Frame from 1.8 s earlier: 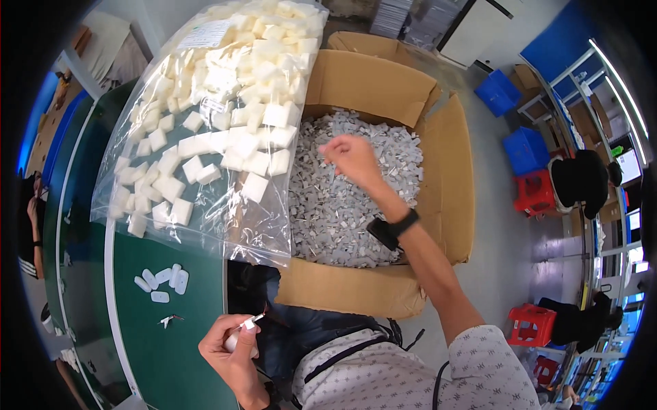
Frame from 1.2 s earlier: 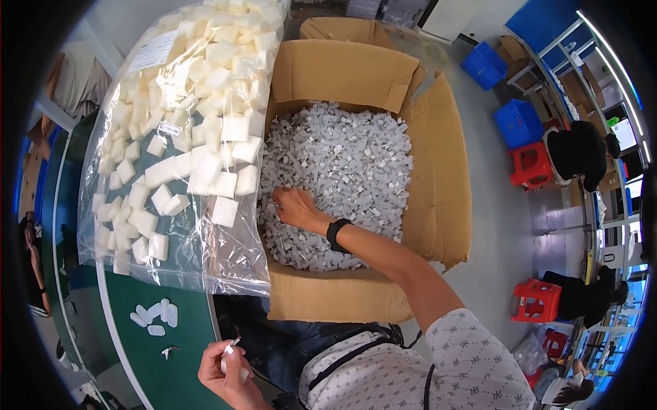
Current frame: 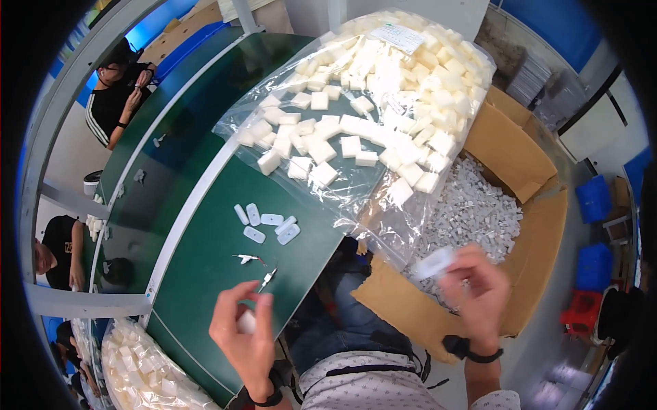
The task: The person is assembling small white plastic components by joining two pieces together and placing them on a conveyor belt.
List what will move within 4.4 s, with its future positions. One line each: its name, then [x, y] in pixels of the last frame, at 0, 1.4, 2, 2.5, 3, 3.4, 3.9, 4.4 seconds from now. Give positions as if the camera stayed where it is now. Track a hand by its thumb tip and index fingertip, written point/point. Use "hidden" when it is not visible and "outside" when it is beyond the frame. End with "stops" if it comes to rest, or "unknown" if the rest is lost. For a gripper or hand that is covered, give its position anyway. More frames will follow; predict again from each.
white foam block: [246, 322] [299, 310] [311, 320] [306, 322] [307, 320] [308, 322] [312, 280] [344, 279]
white plastic cap with wired insert: [435, 262] [354, 284] [361, 297] [356, 309] [343, 317] [344, 315] [385, 274] [382, 284]
left hand: [266, 301]/[252, 285] [332, 297]/[321, 272] [346, 308]/[339, 299] [345, 313]/[339, 304] [342, 314]/[331, 306] [344, 314]/[333, 306] [300, 274]/[303, 262] [351, 292]/[332, 259]
right hand: [444, 276]/[447, 264] [365, 298]/[367, 278] [367, 308]/[367, 287] [360, 320]/[358, 296] [356, 327]/[360, 307] [356, 329]/[360, 309] [381, 292]/[385, 271] [376, 298]/[378, 274]

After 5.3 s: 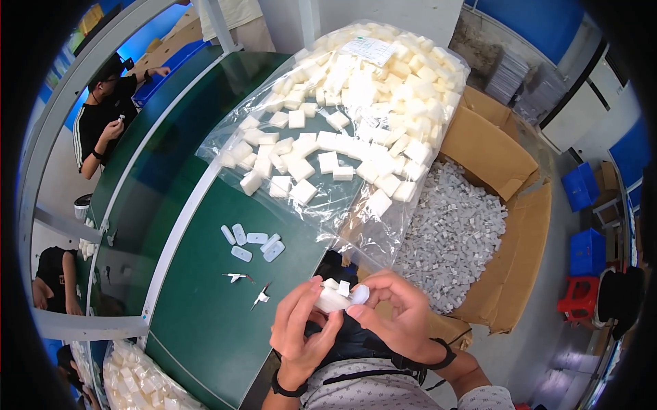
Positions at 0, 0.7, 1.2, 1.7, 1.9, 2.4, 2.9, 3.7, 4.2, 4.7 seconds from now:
white foam block: [332, 298] [334, 307] [339, 300] [137, 241] [144, 245] [193, 271] stops
white plastic cap with wired insert: [359, 294] [358, 311] [365, 300] hidden hidden hidden hidden hidden hidden hidden
white foam block: [250, 182] [250, 182] [250, 182] [250, 182] [250, 182] [219, 181] [303, 297] [336, 324] [339, 325] [340, 333]
white plastic cap with wired insert: hidden hidden hidden hidden hidden hidden hidden [444, 281] [391, 303] [393, 298]
left hand: [334, 304]/[319, 285] [314, 291]/[316, 292] [335, 304]/[328, 287] [142, 232]/[139, 238] [171, 205]/[158, 202] [219, 177]/[214, 166] [315, 309]/[302, 275] [337, 298]/[349, 319] [378, 311]/[380, 301] [371, 315]/[372, 304]
right hand: [352, 309]/[358, 290] [350, 318]/[350, 295] [355, 310]/[354, 286] [406, 273]/[408, 249] [431, 261]/[429, 248] [455, 194]/[453, 192] [377, 227]/[379, 224] [441, 287]/[437, 275] [405, 310]/[390, 300] [393, 314]/[391, 293]

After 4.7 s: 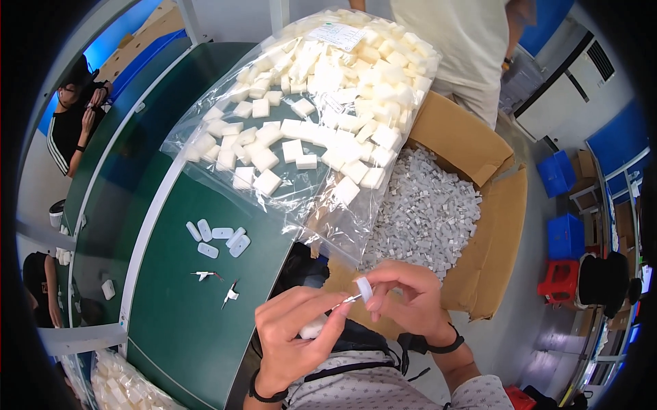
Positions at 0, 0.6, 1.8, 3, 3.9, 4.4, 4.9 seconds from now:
white foam block: [313, 328] [296, 345] [285, 338] [296, 289] [299, 302] [305, 288] [307, 293]
white plastic cap with wired insert: [364, 290] [337, 321] [328, 320] [336, 298] [346, 290] [329, 311] [351, 290]
left hand: [342, 308]/[342, 297] [327, 326]/[328, 314] [320, 323]/[315, 313] [283, 293]/[292, 268] [322, 314]/[296, 277] [316, 295]/[294, 271] [312, 298]/[295, 278]
right hand: [366, 306]/[362, 285] [347, 334]/[348, 308] [348, 313]/[334, 306] [335, 312]/[331, 294] [345, 301]/[336, 287] [326, 320]/[328, 299] [339, 307]/[341, 288]

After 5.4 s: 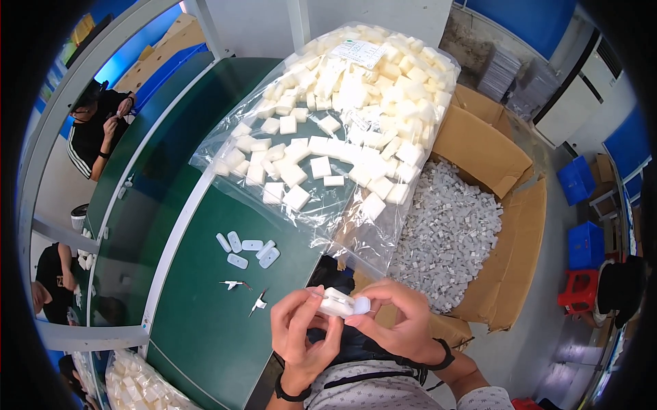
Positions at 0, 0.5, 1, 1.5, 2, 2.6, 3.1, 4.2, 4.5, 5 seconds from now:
white foam block: [336, 302] [338, 315] [352, 323] [319, 302] [140, 264] [128, 302] stops
white plastic cap with wired insert: [360, 305] [360, 319] [370, 320] hidden hidden hidden hidden hidden hidden hidden
white foam block: [273, 193] [273, 193] [273, 193] [273, 193] [273, 193] hidden hidden [278, 306] [287, 300] [297, 299]
left hand: [337, 310]/[319, 293] [320, 311]/[326, 301] [333, 315]/[344, 311] [320, 308]/[312, 278] [133, 256]/[122, 266] [296, 185]/[277, 179] [257, 184]/[250, 191] [279, 310]/[269, 289] [286, 307]/[274, 283] [296, 306]/[285, 282]
right hand: [350, 318]/[358, 298] [353, 322]/[353, 304] [365, 319]/[361, 304] [375, 318]/[379, 281] [405, 282]/[405, 272] [423, 280]/[417, 274] [426, 265]/[423, 257] [405, 226]/[405, 222] [398, 228]/[401, 223] [396, 229]/[400, 224]

